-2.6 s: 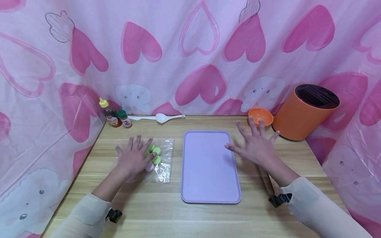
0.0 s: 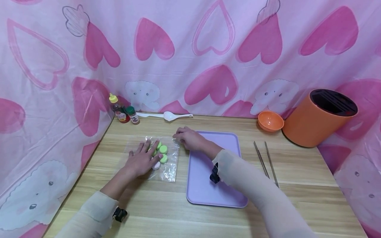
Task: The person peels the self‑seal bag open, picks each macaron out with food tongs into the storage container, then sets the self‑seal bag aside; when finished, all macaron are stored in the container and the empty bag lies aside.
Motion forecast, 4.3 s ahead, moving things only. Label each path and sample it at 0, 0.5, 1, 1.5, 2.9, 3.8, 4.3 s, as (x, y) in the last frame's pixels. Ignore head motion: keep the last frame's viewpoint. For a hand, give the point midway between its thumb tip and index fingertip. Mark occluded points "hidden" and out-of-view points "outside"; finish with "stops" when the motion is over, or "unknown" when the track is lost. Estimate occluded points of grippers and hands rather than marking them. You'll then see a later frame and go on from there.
right hand: (177, 140) (179, 144) (180, 144) (182, 145) (180, 166) (179, 162) (179, 162)

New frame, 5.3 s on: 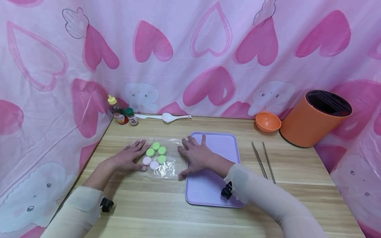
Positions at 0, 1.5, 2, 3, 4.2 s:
metal food tongs: (266, 166) (266, 166) (270, 172) (271, 172) (252, 151)
right hand: (178, 163) (247, 153) (260, 158) (266, 168) (247, 150)

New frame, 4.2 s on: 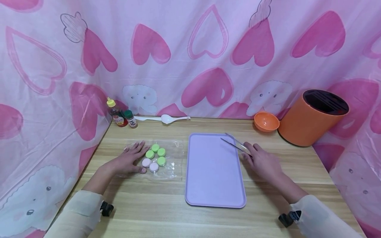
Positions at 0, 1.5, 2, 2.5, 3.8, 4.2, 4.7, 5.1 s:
metal food tongs: (246, 150) (197, 152) (191, 153) (187, 152) (192, 151) (202, 149) (217, 147) (220, 147)
green macaron: (161, 152) (161, 152) (161, 152) (161, 152) (167, 149) (177, 146) (193, 143) (196, 142)
right hand: (245, 150) (196, 155) (190, 156) (187, 156) (189, 153) (201, 151) (217, 150) (219, 150)

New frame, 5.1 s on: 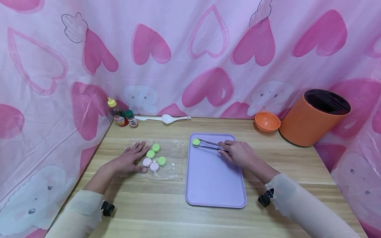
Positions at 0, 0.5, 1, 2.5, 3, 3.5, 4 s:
metal food tongs: (220, 147) (220, 148) (220, 147) (197, 159) (187, 160) (189, 158) (200, 154)
green macaron: (162, 161) (162, 161) (162, 161) (162, 161) (162, 161) (163, 158) (173, 152)
right hand: (219, 150) (219, 150) (218, 149) (195, 162) (188, 164) (190, 161) (199, 157)

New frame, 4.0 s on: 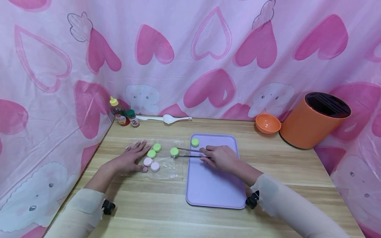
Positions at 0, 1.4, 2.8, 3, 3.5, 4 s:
metal food tongs: (201, 154) (229, 147) (228, 149) (228, 149) (221, 149) (207, 151)
green macaron: (174, 152) (203, 140) stops
right hand: (200, 157) (229, 151) (228, 153) (229, 153) (222, 152) (207, 154)

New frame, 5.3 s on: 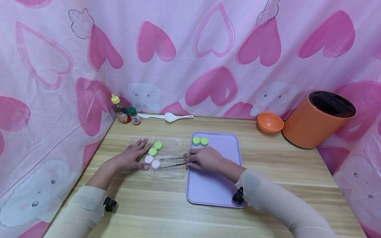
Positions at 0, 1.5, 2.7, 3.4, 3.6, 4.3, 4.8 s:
metal food tongs: (183, 161) (204, 152) (236, 147) (239, 148) (238, 149) (238, 149) (232, 147)
pale pink macaron: (156, 164) (177, 151) (210, 140) (213, 142) stops
right hand: (186, 164) (205, 155) (238, 151) (240, 152) (240, 153) (241, 153) (234, 151)

